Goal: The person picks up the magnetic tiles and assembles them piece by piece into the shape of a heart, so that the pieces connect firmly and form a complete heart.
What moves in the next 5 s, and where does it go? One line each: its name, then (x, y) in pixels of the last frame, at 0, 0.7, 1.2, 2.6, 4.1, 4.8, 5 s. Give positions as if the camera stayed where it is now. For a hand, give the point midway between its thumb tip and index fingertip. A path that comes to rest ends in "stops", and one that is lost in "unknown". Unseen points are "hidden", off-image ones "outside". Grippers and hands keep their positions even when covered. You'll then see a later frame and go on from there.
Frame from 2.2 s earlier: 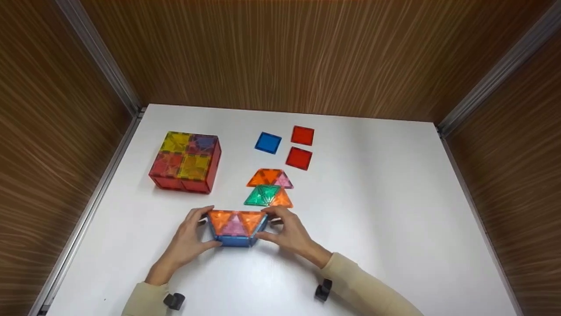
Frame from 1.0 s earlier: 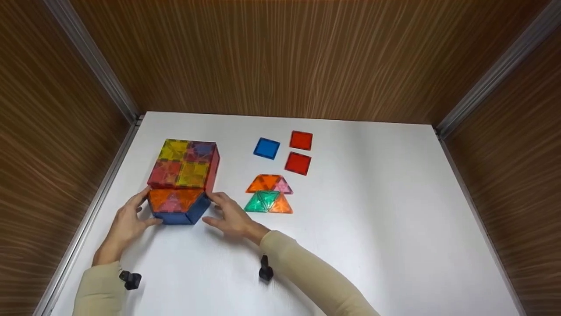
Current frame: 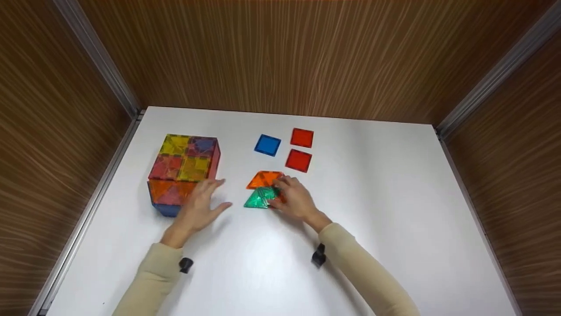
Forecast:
green and orange trapezoid tile piece: (266, 198) (269, 198) (269, 197) (268, 214) (273, 214) stops
red square tile: (298, 161) (298, 161) (298, 161) (298, 161) (305, 167) (320, 183) (319, 182)
left hand: (233, 190) (269, 193) (269, 195) (266, 210) (266, 211) (271, 212) (272, 212)
right hand: (274, 190) (280, 194) (281, 194) (283, 212) (308, 170) (322, 186) (317, 182)

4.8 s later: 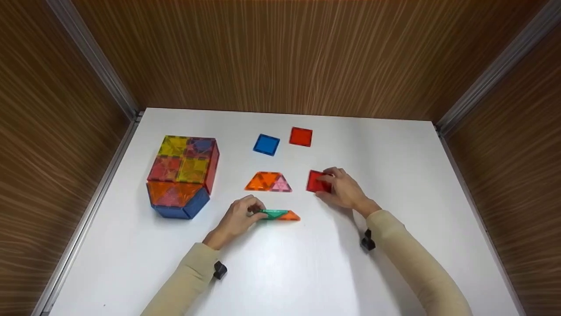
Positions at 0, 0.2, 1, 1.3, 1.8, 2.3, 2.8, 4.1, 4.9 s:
green and orange trapezoid tile piece: (277, 215) (277, 215) (282, 215) (286, 215) (293, 216) (291, 216) stops
orange and pink trapezoid tile piece: (268, 182) (268, 182) (268, 182) (268, 182) (268, 182) (268, 182) (270, 182) (276, 186) (292, 190)
red square tile: (319, 182) (318, 181) (319, 192) (316, 197) (314, 203) stops
left hand: (271, 212) (271, 212) (276, 211) (281, 211) (289, 212) (280, 191) (274, 179) (277, 179) (295, 185)
right hand: (321, 184) (316, 181) (318, 187) (317, 192) (315, 198) stops

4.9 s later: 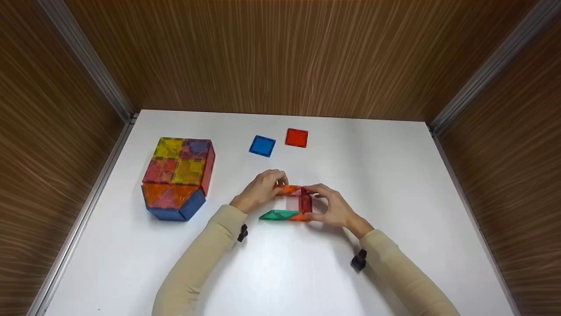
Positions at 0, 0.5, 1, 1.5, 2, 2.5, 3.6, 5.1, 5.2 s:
orange and pink trapezoid tile piece: (288, 190) (284, 190) (285, 190) (285, 190) (286, 190) (285, 190) (285, 195) (270, 194) (270, 193)
blue square tile: (262, 146) (262, 146) (263, 145) (257, 154) (255, 162) (259, 162) (267, 175) (288, 199) (288, 199)
left hand: (291, 186) (281, 166) (274, 157) (268, 166) (267, 169) (270, 162) (280, 175) (288, 193) (282, 191)

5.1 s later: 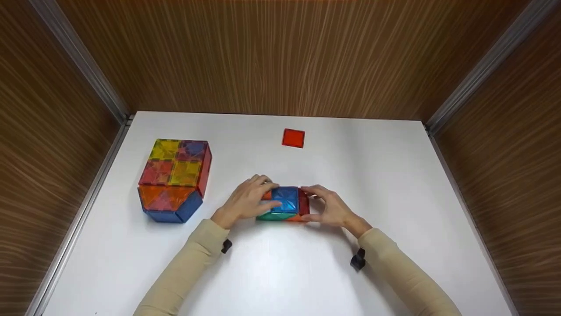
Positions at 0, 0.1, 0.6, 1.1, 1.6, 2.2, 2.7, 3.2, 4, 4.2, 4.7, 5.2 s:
green and orange trapezoid tile piece: (282, 217) (282, 217) (285, 216) (299, 215) (304, 216) (304, 216) (304, 216) (304, 216) (304, 215) (304, 215) (301, 214) (299, 214)
orange and pink trapezoid tile piece: (267, 195) (267, 194) (270, 194) (288, 190) (291, 191) (290, 190) (290, 190) (290, 191) (291, 190) (291, 190) (288, 189) (286, 188)
red square tile: (304, 203) (304, 203) (307, 202) (323, 203) (327, 203) (327, 203) (328, 204) (327, 203) (328, 203) (327, 202) (325, 202) (321, 201)
blue square tile: (285, 199) (285, 199) (288, 199) (305, 198) (309, 199) (309, 199) (309, 199) (309, 198) (309, 198) (309, 198) (306, 197) (302, 196)
red square tile: (294, 138) (294, 138) (294, 138) (294, 138) (294, 138) (294, 135) (288, 146) (277, 157) (276, 167) (273, 171) (267, 182) (278, 198)
left hand: (285, 194) (279, 191) (275, 189) (291, 184) (296, 159) (305, 152) (298, 163) (288, 172) (286, 168) (282, 172) (279, 181) (289, 196)
right hand: (305, 202) (305, 201) (308, 201) (324, 201) (328, 201) (328, 202) (329, 203) (328, 202) (329, 202) (328, 202) (326, 201) (322, 199)

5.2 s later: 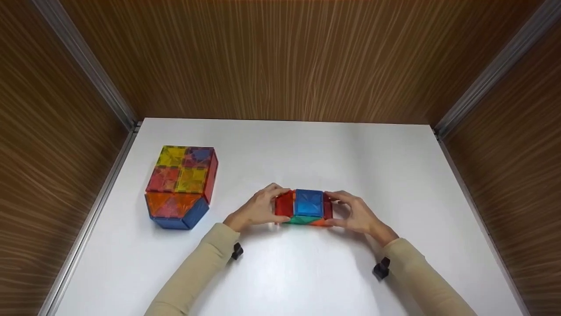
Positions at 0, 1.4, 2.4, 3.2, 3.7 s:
green and orange trapezoid tile piece: (305, 221) (305, 233) hidden hidden hidden
orange and pink trapezoid tile piece: (292, 195) (304, 200) (302, 207) (299, 206) (295, 204)
blue square tile: (309, 203) (307, 217) (306, 227) (313, 220) (308, 216)
red square tile: (284, 205) (285, 216) (283, 217) (288, 226) (285, 227)
left hand: (295, 202) (295, 213) (295, 208) (272, 203) (188, 174)
right hand: (329, 206) (316, 199) (314, 209) (312, 213) (305, 209)

